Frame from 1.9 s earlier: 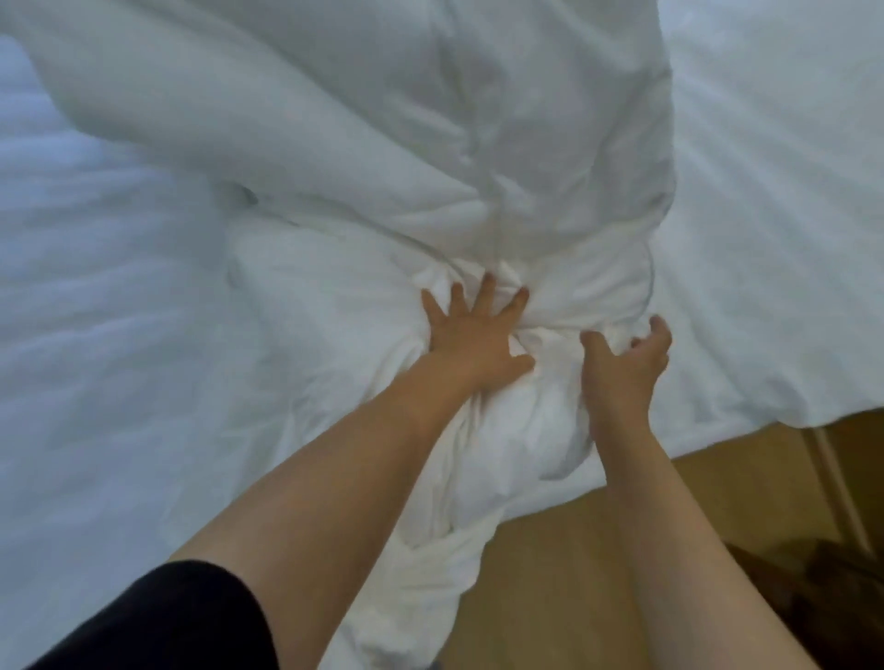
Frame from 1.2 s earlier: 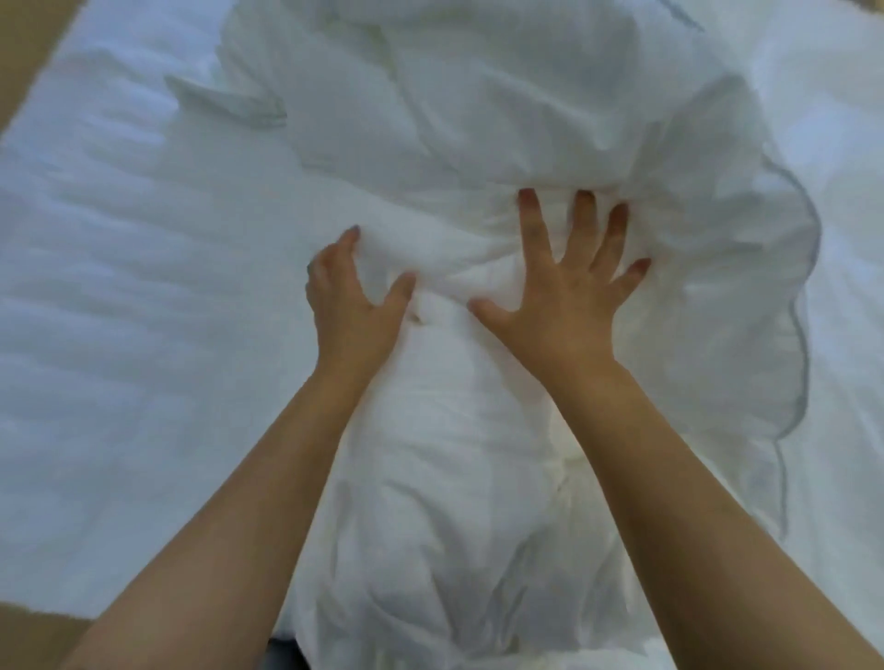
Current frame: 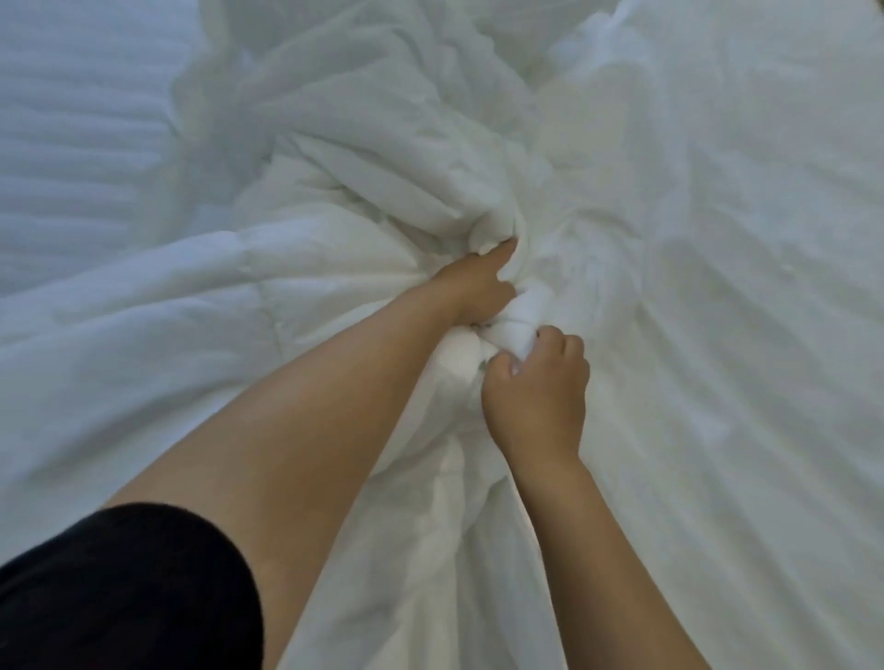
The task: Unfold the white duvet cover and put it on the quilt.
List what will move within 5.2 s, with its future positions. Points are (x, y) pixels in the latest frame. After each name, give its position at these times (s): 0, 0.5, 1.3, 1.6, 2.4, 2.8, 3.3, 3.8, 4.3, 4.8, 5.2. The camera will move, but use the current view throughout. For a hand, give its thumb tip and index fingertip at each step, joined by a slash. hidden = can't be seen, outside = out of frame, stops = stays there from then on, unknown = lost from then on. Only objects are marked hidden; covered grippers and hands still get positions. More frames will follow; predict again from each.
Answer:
white quilt: (401, 263) (381, 251) (338, 301) (355, 292) (355, 292) (355, 292) (370, 286) (447, 198) stops
white duvet cover: (760, 332) (760, 332) (579, 473) (445, 575) (399, 664) outside outside outside (522, 652) (596, 519) (626, 323)
left hand: (510, 280)/(510, 231) (121, 216)/(159, 203) (16, 449)/(14, 408) outside outside outside outside outside outside outside outside
right hand: (513, 353)/(527, 341) (101, 277)/(143, 221) (72, 435)/(72, 403) outside outside outside outside outside outside outside outside

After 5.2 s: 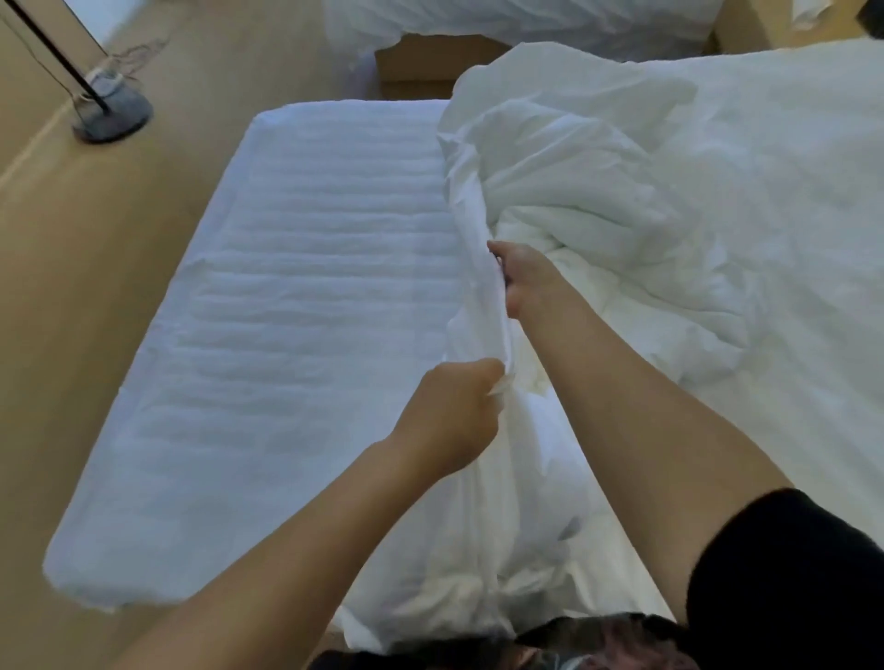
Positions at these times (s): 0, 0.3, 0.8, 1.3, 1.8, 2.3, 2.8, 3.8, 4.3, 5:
white quilt: (608, 256) (608, 256) (608, 256) (608, 256) (608, 256) (577, 312) (439, 262) (307, 303) (307, 304) (318, 299)
white duvet cover: (787, 304) (768, 237) (763, 180) (739, 194) (861, 309) (815, 344) (521, 325) (369, 367) stops
left hand: (485, 388)/(480, 404) (439, 232)/(454, 239) (462, 153)/(469, 149) (486, 222)/(488, 235) (557, 340)/(570, 352) (555, 299)/(537, 295) (265, 287)/(265, 284) (296, 327)/(277, 276) (293, 347)/(299, 304) (304, 355)/(321, 316)
right hand: (484, 246)/(471, 251) (450, 209)/(453, 215) (503, 150)/(481, 173) (584, 112)/(571, 110) (654, 323)/(699, 314) (601, 311)/(625, 285) (301, 264)/(301, 250) (268, 369)/(324, 346) (250, 395)/(284, 365) (262, 381)/(294, 360)

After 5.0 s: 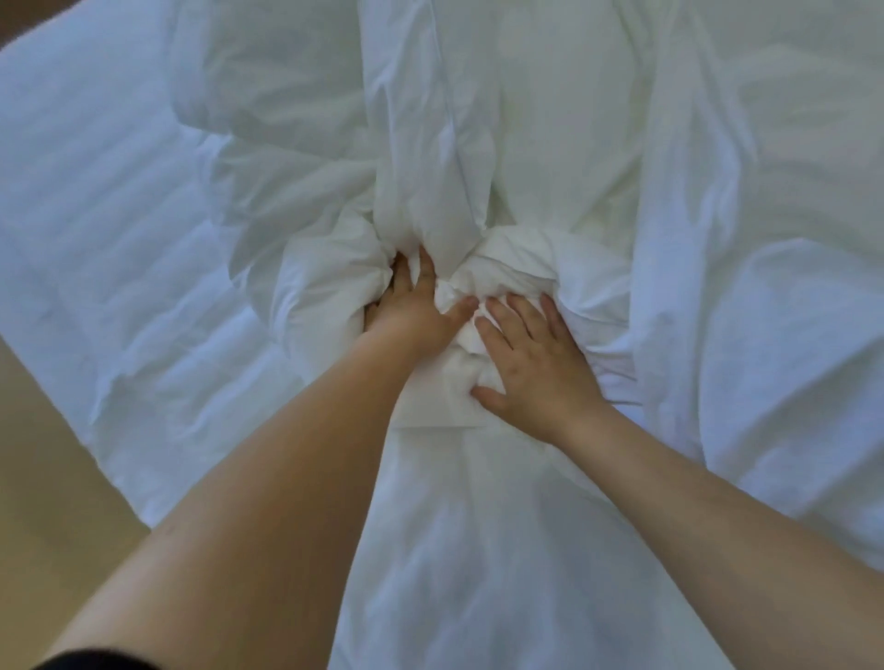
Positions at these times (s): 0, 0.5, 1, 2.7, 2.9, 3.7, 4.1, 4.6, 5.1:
white quilt: (407, 207) (438, 184) (466, 179) (521, 22) (473, 107) (418, 295) stops
white duvet cover: (718, 263) (718, 263) (688, 130) hidden (213, 255) (38, 290) (128, 346) (200, 421) (301, 462)
left hand: (475, 295)/(422, 241) (387, 278)/(416, 241) (326, 246)/(362, 191) unknown
right hand: (474, 380)/(481, 306) (440, 360)/(469, 287) (309, 358)/(325, 274) (364, 82)/outside (302, 185)/(288, 113) outside outside (158, 557)/(151, 561) (364, 612)/(389, 561)

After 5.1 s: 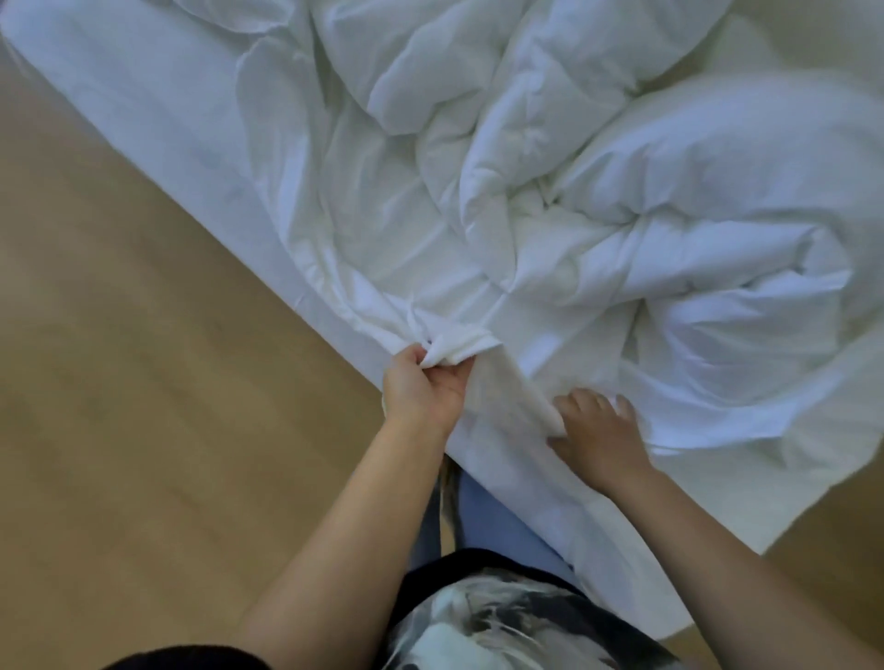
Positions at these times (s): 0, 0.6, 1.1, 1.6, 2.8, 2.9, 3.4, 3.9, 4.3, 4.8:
white duvet cover: (470, 332) (654, 426) (619, 467) (830, 421) (777, 272) (751, 266) (848, 366) (852, 335) outside outside
left hand: (436, 349)/(436, 323) (506, 506)/(516, 517) (511, 539)/(512, 543) (674, 510)/(660, 496) (661, 491)/(638, 451) (597, 507)/(576, 456) (805, 588)/outside (662, 519)/(656, 488) (764, 527)/(810, 452) (803, 514)/(804, 488)
right hand: (550, 432)/(559, 401) (529, 568)/(549, 590) (655, 575)/(652, 597) (709, 577)/(707, 548) (695, 546)/(708, 592) (664, 562)/(656, 605) (739, 620)/(742, 612) (808, 548)/(782, 577) (777, 553)/(764, 537) (794, 504)/(744, 482)

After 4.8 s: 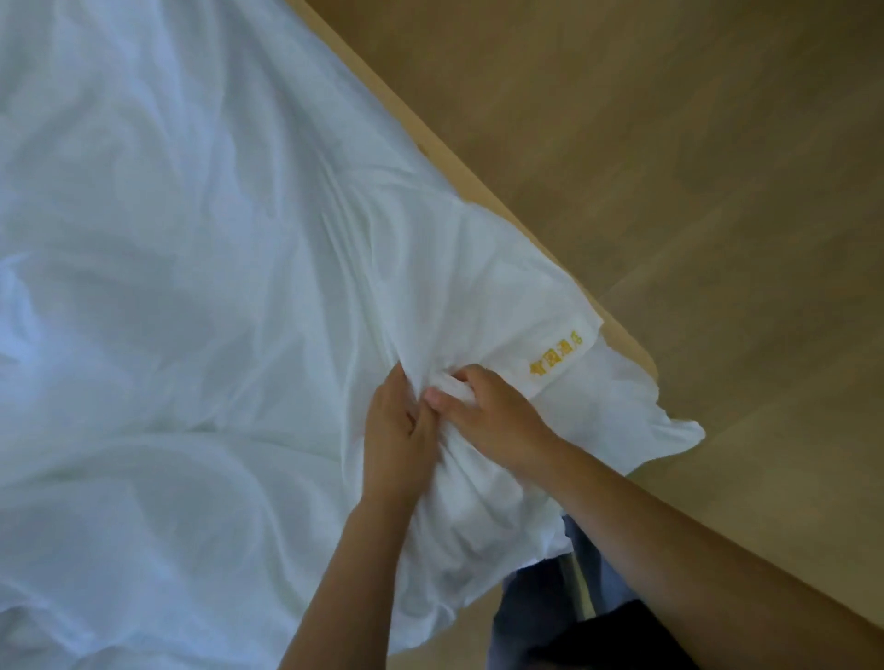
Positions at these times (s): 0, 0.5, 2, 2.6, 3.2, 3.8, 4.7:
white duvet cover: (249, 345) (249, 394) outside outside outside outside outside
left hand: (435, 382)/(428, 358) (518, 507)/(452, 399) (218, 599)/outside (107, 615)/outside (168, 562)/(202, 564) (233, 554)/(171, 625) (236, 559)/(239, 540)
right hand: (422, 391)/(442, 382) (542, 406)/(597, 441) (394, 567)/(443, 538) (225, 625)/(171, 599) (273, 540)/(319, 488) (434, 534)/(418, 566) (398, 630)/(378, 646)

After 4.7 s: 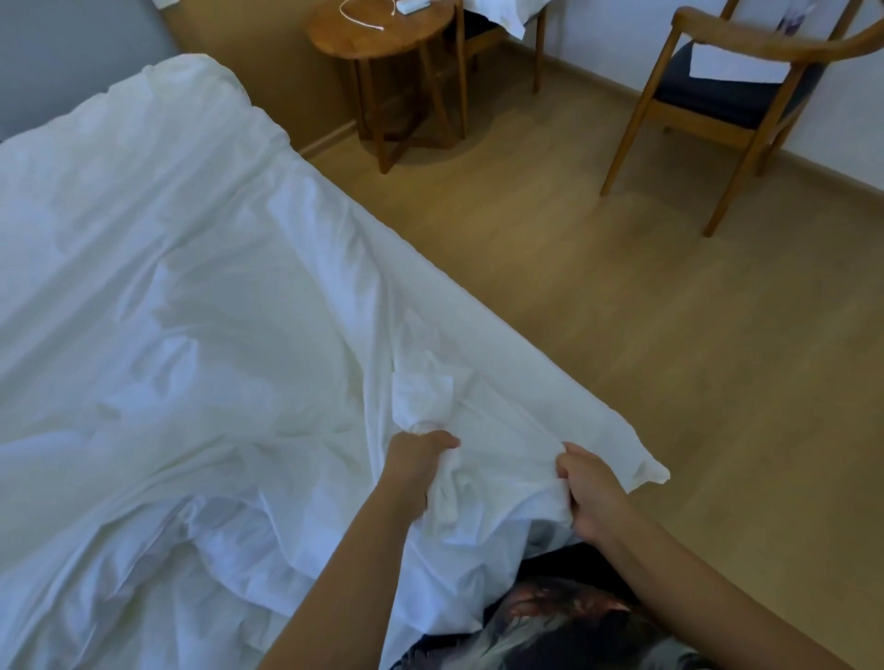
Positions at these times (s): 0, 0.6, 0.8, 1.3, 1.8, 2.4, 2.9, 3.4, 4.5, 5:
white quilt: (180, 580) (180, 580) (180, 580) (180, 580) (180, 580) (180, 580) (302, 563) (363, 556) (370, 530) (362, 517)
white duvet cover: (235, 359) (231, 356) (236, 358) (262, 360) (268, 362) (281, 342) (305, 321) (277, 328) (285, 311) (266, 304)
left hand: (458, 438)/(449, 439) (479, 410)/(469, 408) (478, 414)/(465, 412) (516, 564)/(495, 478) (532, 388)/(521, 390) (516, 408)/(518, 349) (533, 427)/(492, 374) (544, 533)/(522, 478) (562, 407)/(537, 387) (547, 421)/(486, 347)
right hand: (558, 476)/(558, 465) (561, 468)/(554, 486) (553, 451)/(552, 448) (525, 496)/(539, 442) (551, 413)/(541, 399) (570, 385)/(573, 388) (554, 341)/(566, 324) (529, 371)/(530, 381) (560, 353)/(576, 357) (527, 343)/(530, 330)

